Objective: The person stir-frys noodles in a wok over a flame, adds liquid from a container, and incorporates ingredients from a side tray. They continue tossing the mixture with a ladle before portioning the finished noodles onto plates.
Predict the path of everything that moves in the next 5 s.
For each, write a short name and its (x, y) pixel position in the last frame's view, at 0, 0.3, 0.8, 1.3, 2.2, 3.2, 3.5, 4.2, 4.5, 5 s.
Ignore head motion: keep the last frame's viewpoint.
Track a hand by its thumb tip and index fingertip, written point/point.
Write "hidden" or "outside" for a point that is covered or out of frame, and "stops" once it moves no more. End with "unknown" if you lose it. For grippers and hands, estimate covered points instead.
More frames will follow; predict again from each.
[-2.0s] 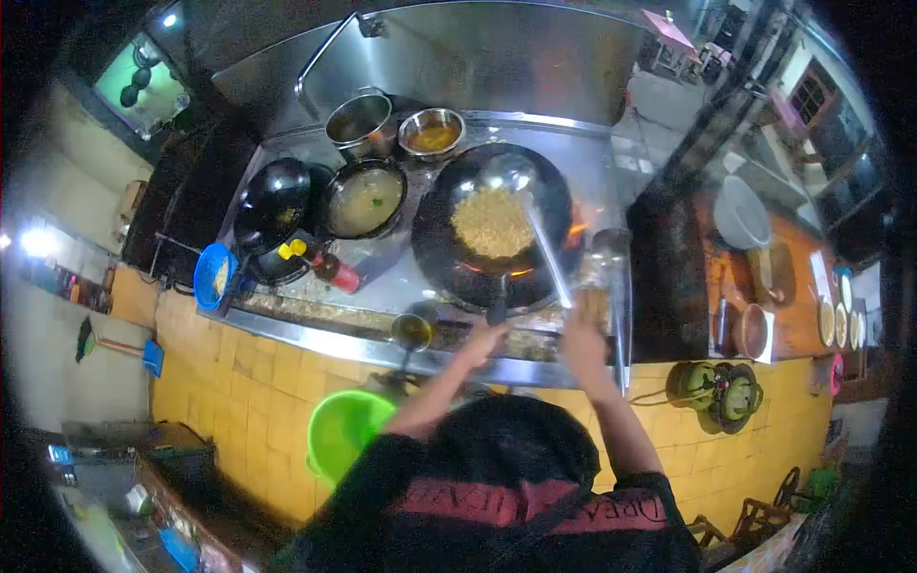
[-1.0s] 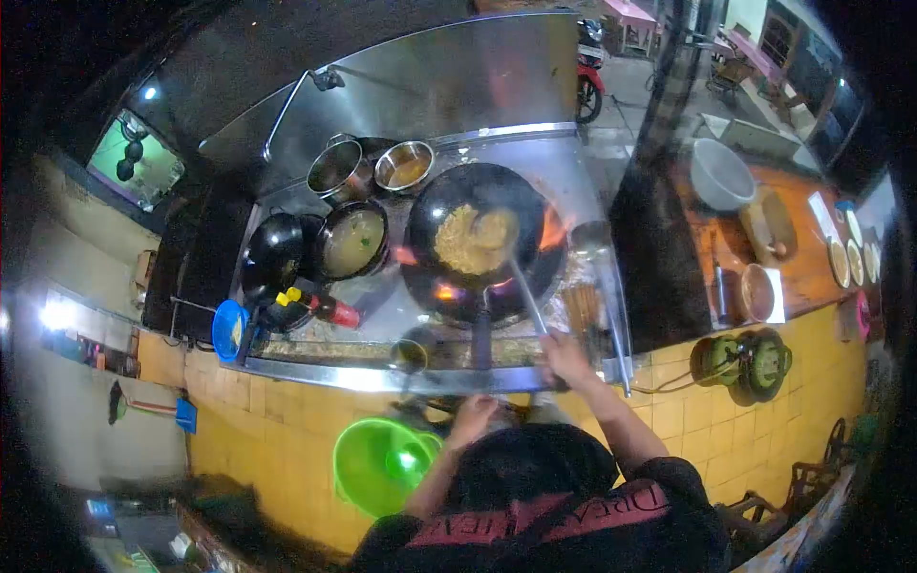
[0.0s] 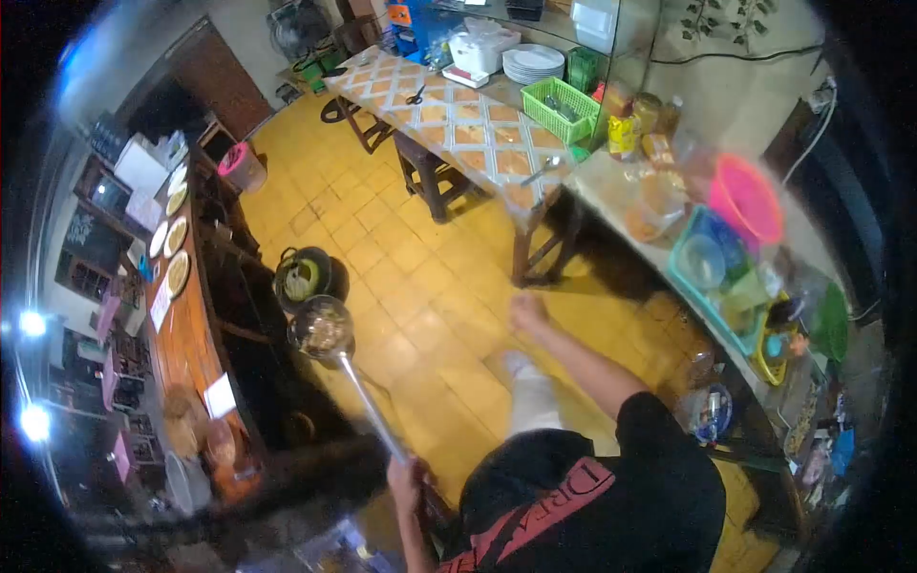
long metal ladle: (361, 393) (411, 293) (455, 245) (518, 248) (578, 264) (580, 261) (576, 245) (528, 243) (498, 242) (404, 314)
metal spoon: (542, 172) (542, 172) (540, 199) (585, 163) (666, 199) (699, 150) (717, 102) (656, 100) (568, 147) (511, 150)
left hand: (411, 456)/(414, 461) (454, 371)/(455, 382) (475, 322)/(475, 327) (497, 323)/(500, 316) (528, 321)/(538, 312) (521, 323)/(536, 314) (528, 304)/(539, 295) (502, 313)/(505, 303) (499, 311)/(494, 315) (460, 355)/(459, 356)
right hand: (509, 300)/(509, 306) (523, 184)/(530, 189) (552, 191)/(554, 191) (601, 182)/(597, 182) (671, 233)/(673, 238) (735, 210)/(724, 215) (771, 169)/(759, 176) (675, 158)/(671, 164) (565, 178)/(566, 177) (477, 332)/(480, 340)

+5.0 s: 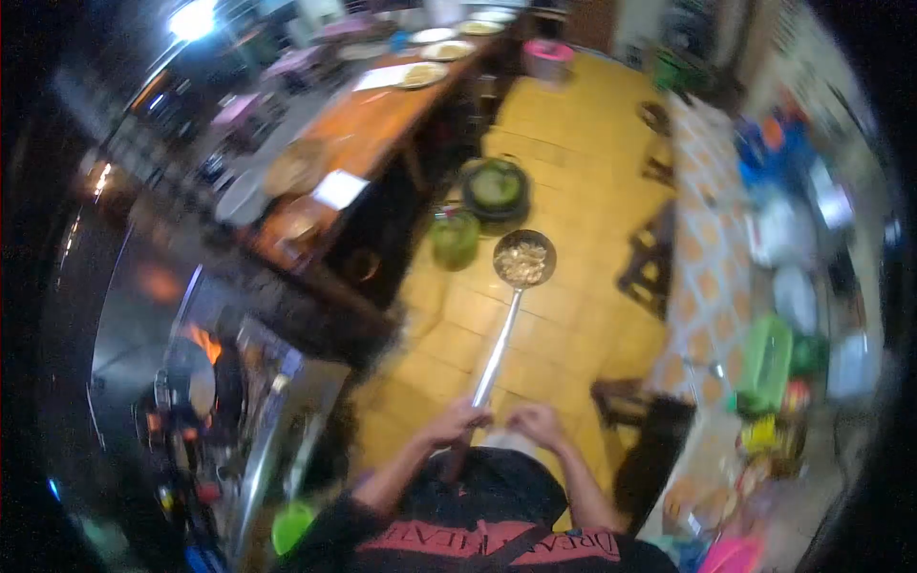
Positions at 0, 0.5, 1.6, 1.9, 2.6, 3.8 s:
black wok with handle: (193, 384) (193, 384) (193, 384) (186, 402) (175, 400) (185, 394)
long metal ladle: (502, 341) (246, 373) (204, 398) (194, 403) (188, 377) (215, 400)
left hand: (486, 413)/(485, 410) (286, 427)/(290, 420) (235, 409)/(239, 411) (233, 422)/(236, 422) (243, 426)/(246, 428) (277, 450)/(283, 448)
right hand: (515, 415)/(509, 420) (294, 416)/(295, 412) (221, 392)/(218, 385) (210, 389)/(205, 384) (215, 372)/(202, 360) (234, 405)/(241, 409)

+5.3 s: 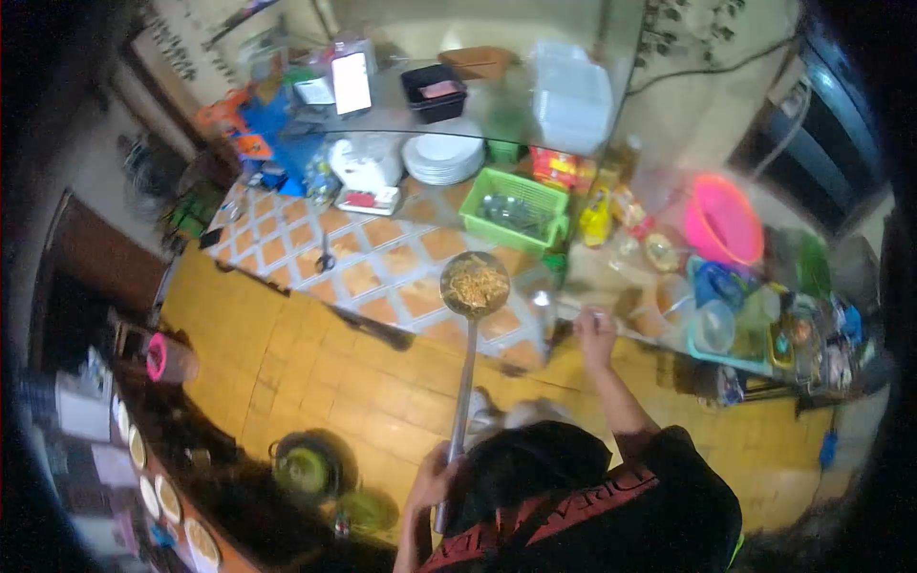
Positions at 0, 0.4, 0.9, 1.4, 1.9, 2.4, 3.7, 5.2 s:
long metal ladle: (467, 372) (515, 337) (559, 326) (572, 332) (568, 329) (560, 329) (460, 309) outside
metal spoon: (545, 308) (601, 276) (630, 290) (634, 292) (656, 290) (672, 262) (544, 301) (535, 330)
left hand: (461, 458)/(459, 454) (471, 419)/(478, 408) (510, 400)/(509, 394) (514, 405)/(532, 385) (507, 403)/(522, 388) (509, 397)/(508, 395) (438, 375)/(436, 377) outside
right hand: (580, 309)/(577, 312) (613, 291)/(616, 286) (664, 301)/(654, 300) (657, 302)/(651, 302) (681, 304)/(675, 302) (713, 279)/(706, 277) (555, 313)/(557, 311) (553, 430)/(551, 427)

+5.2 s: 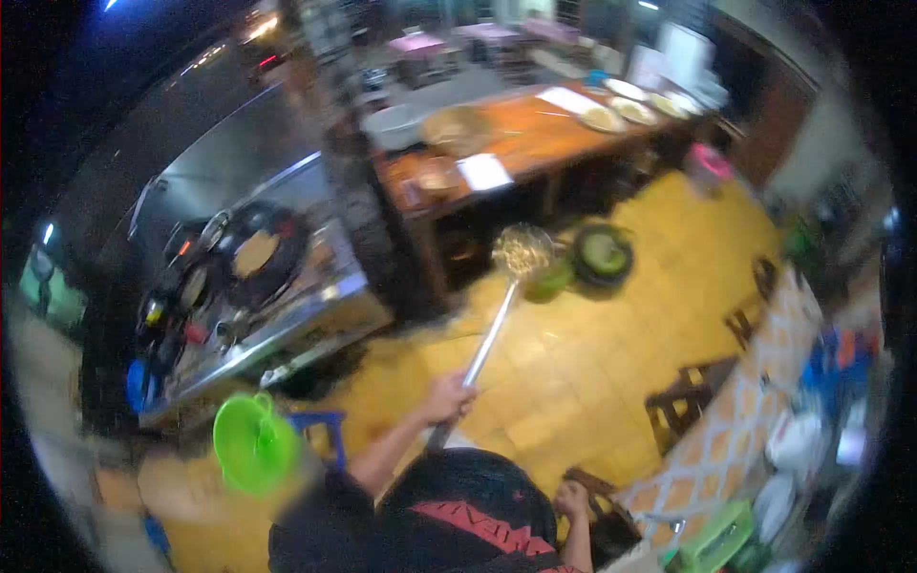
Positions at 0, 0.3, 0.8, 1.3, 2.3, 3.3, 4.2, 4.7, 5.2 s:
long metal ladle: (491, 329) (307, 268) (292, 262) hidden hidden hidden hidden hidden hidden
white plate: (626, 89) (626, 89) (626, 89) (626, 89) (626, 89) (628, 76) (594, 176) (563, 154) (551, 135)
white plate: (685, 102) (685, 102) (685, 102) (685, 102) (685, 102) (682, 103) (589, 124) (560, 114) (556, 108)
left hand: (477, 391)/(475, 388) (318, 291)/(317, 296) (298, 281)/(316, 273) (567, 262)/(562, 270) (604, 121)/(594, 125) (618, 86)/(613, 85) (598, 215)/(591, 217) (547, 177)/(541, 177) (542, 151)/(535, 158)
right hand: (561, 487)/(560, 486) (543, 480)/(541, 481) (550, 482)/(546, 487) (635, 380)/(631, 384) (709, 275)/(707, 278) (690, 117)/(689, 118) (604, 134)/(599, 135) (575, 132)/(569, 133) (582, 120)/(585, 119)

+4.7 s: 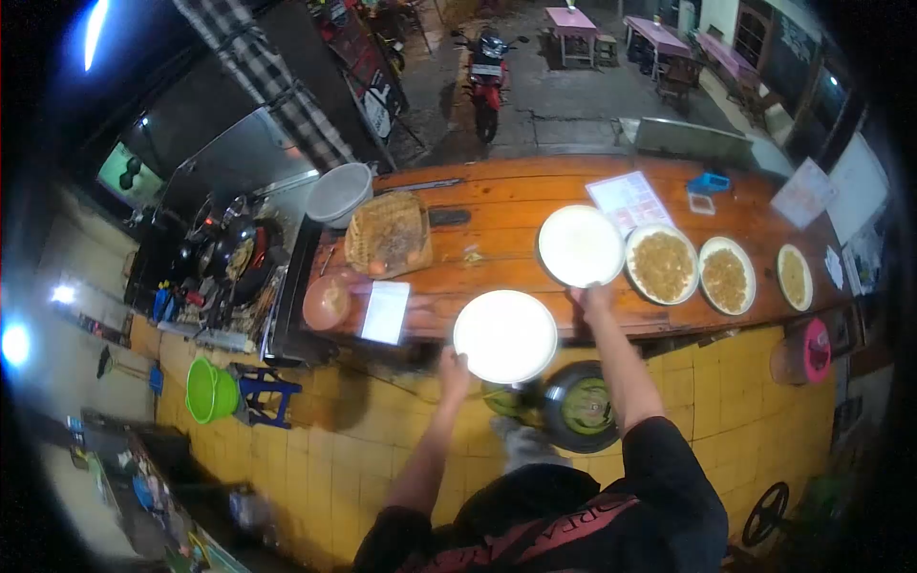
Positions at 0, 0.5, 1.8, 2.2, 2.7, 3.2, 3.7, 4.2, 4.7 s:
sauce bottle with yellow cap and red label: (191, 294) (191, 294) (191, 294) (191, 294) (193, 285) (195, 255) (194, 283) (194, 298) (195, 296)
white plate: (504, 337) (525, 295) stops
left hand: (461, 355)/(458, 348) (462, 325)/(458, 323) (193, 330)/(194, 328) (185, 294)/(182, 299) (194, 280)/(193, 279) (203, 253)/(205, 249) (192, 273)/(190, 273) (188, 288)/(184, 289) (237, 313)/(239, 319)
right hand: (592, 284)/(588, 277) (595, 283)/(606, 281) (221, 312)/(230, 314) (218, 315)/(226, 313) (225, 309)/(228, 294) (216, 317)/(220, 304) (218, 310)/(224, 299) stops

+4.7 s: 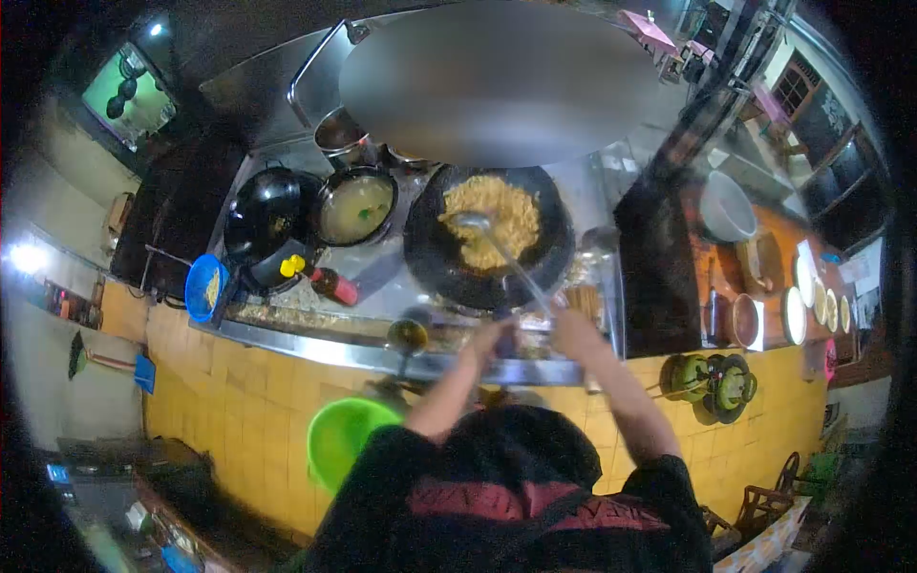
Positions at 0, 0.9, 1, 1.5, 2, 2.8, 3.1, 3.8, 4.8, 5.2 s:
black wok with handle: (487, 233) (494, 249) (495, 255) (492, 229) (516, 251) (739, 475) (738, 490) (800, 355) (787, 325) (785, 339)
long metal ladle: (517, 268) (549, 287) (558, 283) (530, 271) (615, 378) (719, 545) (721, 537) (818, 420) (824, 364) (825, 364)
left hand: (510, 324)/(507, 334) (526, 380)/(522, 391) (525, 388)/(520, 398) (499, 320)/(500, 323) (495, 393)/(489, 401) (671, 512)/(664, 505) (690, 506)/(686, 503) (771, 444)/(770, 441) (783, 426)/(782, 426) (780, 439)/(779, 438)
right hand: (565, 327)/(560, 310) (608, 352)/(601, 323) (618, 356)/(613, 324) (555, 331)/(557, 306) (606, 452)/(620, 427) (680, 571)/(687, 565) (694, 564)/(695, 554) (801, 475)/(800, 458) (817, 407)/(817, 390) (817, 407)/(818, 390)

